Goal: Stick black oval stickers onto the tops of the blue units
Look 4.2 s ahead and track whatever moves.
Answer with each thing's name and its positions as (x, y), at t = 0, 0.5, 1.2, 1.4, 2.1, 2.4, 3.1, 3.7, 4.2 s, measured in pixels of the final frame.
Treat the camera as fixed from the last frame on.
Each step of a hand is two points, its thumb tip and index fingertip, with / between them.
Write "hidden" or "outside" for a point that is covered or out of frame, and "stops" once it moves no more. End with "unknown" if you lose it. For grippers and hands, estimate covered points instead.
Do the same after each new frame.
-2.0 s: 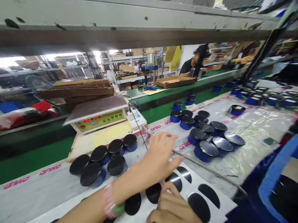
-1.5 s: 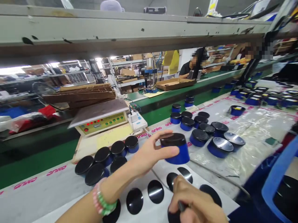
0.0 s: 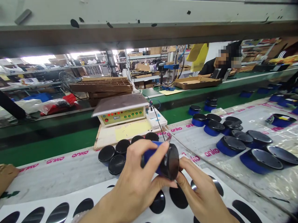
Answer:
black test cable with plug: (181, 169) (186, 182) (232, 170) (215, 161) (117, 142) (94, 147) (117, 143) (110, 136) (94, 134)
blue unit with black top: (162, 160) (165, 165) (166, 163) (157, 159) stops
blue unit with black top: (107, 155) (107, 155) (107, 155) (107, 155) (100, 153) (93, 156) (55, 172) (52, 175) (52, 175)
blue unit with black top: (123, 147) (123, 147) (123, 147) (123, 147) (122, 146) (121, 146) (121, 144) (115, 142) (101, 147)
left hand: (168, 176)/(167, 149) (164, 183)/(176, 188) (169, 172)/(168, 150) (144, 154)/(144, 139) (107, 159)/(97, 142) (105, 160)/(97, 143) (65, 170)/(58, 160) (115, 164)/(103, 143) (106, 153)/(91, 132)
right hand: (177, 171)/(172, 171) (181, 179)/(178, 184) (227, 178)/(225, 176) (205, 162)/(209, 168) (124, 151)/(116, 146) (90, 160)/(93, 152) (113, 150)/(116, 143) (104, 144)/(108, 142) (83, 142)/(94, 142)

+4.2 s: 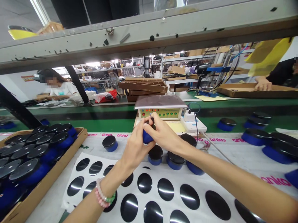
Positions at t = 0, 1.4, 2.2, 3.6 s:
black test cable with plug: (152, 120) (227, 117) (211, 156) (218, 174)
blue unit with black top: (149, 133) (125, 144) stops
blue unit with black top: (155, 155) (168, 140) (172, 138) (172, 138)
blue unit with black top: (226, 125) (223, 119) (185, 152) (192, 168)
left hand: (153, 138)/(147, 119) (180, 143)/(178, 130) (191, 144)/(196, 142) (199, 185)/(212, 160)
right hand: (144, 124)/(151, 126) (218, 113)/(220, 112) (217, 162)/(222, 174) (217, 183)/(215, 193)

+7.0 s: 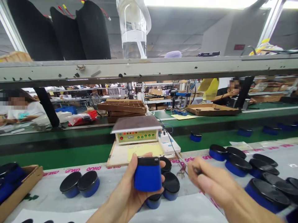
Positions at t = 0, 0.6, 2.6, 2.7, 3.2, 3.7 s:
black test cable with plug: (197, 170) (173, 189) hidden (221, 176) (193, 127) (202, 177)
blue unit with black top: (148, 174) (148, 188) (124, 169) (118, 179) (122, 183) (122, 183)
blue unit with black top: (196, 136) (196, 136) (196, 136) (196, 136) (186, 127) (155, 205)
left hand: (140, 153)/(157, 157) (146, 180)/(149, 166) (130, 181)/(131, 160) (119, 179)/(119, 164) (119, 171)/(119, 161) (143, 164)/(173, 178)
right hand: (192, 175)/(187, 176) (173, 192)/(183, 211) unknown

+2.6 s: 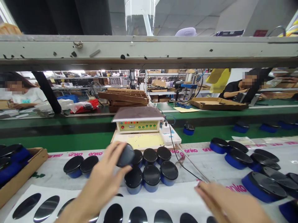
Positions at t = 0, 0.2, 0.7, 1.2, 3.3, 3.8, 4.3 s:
black test cable with plug: hidden (222, 167) (197, 119) (207, 167) hidden hidden hidden
blue unit with black top: (125, 155) (119, 164) (122, 168) stops
blue unit with black top: (189, 129) (189, 129) (191, 119) (157, 187) (180, 201) (179, 196) (196, 169)
left hand: (130, 167)/(131, 147) (120, 164)/(120, 151) (119, 157)/(119, 148) (144, 152)/(175, 166) (173, 215)/(184, 197) (180, 212)/(202, 213) (195, 178)/(189, 155)

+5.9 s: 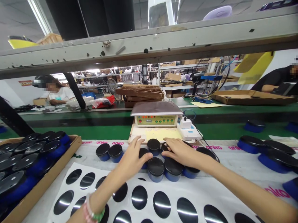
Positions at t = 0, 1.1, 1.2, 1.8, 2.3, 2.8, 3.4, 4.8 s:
black test cable with plug: (168, 146) (199, 185) (195, 181) (199, 157) (157, 175) (176, 148) (170, 149) hidden
blue unit with black top: (154, 147) (154, 147) (154, 147) (154, 147) (154, 147) (154, 147) (154, 149) (115, 162)
blue unit with black top: (167, 149) (168, 151) (168, 151) (168, 151) (168, 151) (168, 151) (168, 152) (153, 149)
blue unit with black top: (173, 169) (179, 192) (179, 193) (104, 155) (86, 155) stops
blue unit with black top: (156, 169) (156, 169) (156, 169) (156, 169) (154, 168) (176, 173) stops
left hand: (152, 156)/(149, 142) (192, 217)/(184, 173) (190, 216)/(181, 169) (111, 157)/(99, 144) (129, 159)/(130, 145) (159, 159)/(161, 148) (159, 156)/(157, 140) (122, 169)/(118, 151)
right hand: (164, 153)/(167, 150) (182, 191)/(174, 178) (179, 184)/(174, 177) (181, 160)/(184, 156) (156, 179)/(157, 180) (171, 155)/(170, 149) (166, 153)/(170, 150) unknown

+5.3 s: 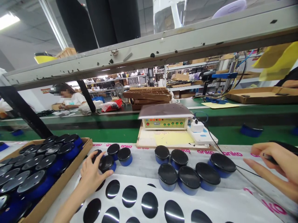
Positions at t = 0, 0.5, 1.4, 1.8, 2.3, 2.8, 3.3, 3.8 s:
black test cable with plug: hidden (253, 160) (211, 154) (212, 171) (257, 141) (261, 158) (238, 172) (241, 181)
blue unit with black top: (96, 157) (101, 155) stops
blue unit with black top: (189, 181) (189, 181) (189, 181) (187, 176) (195, 174) stops
blue unit with black top: (168, 177) (168, 177) (171, 177) (173, 177) (176, 176) (181, 175) stops
blue unit with black top: (222, 165) (222, 165) (198, 155) (209, 150) stops
blue unit with black top: (251, 130) (251, 130) (251, 130) (251, 130) (257, 127) hidden hidden hidden
left hand: (107, 163)/(103, 152) (103, 150)/(103, 147) (188, 182)/(178, 151) (184, 182)/(188, 158) (197, 185)/(199, 161) (205, 143)/(240, 161) (205, 156)/(214, 158) (249, 192)/(212, 158)

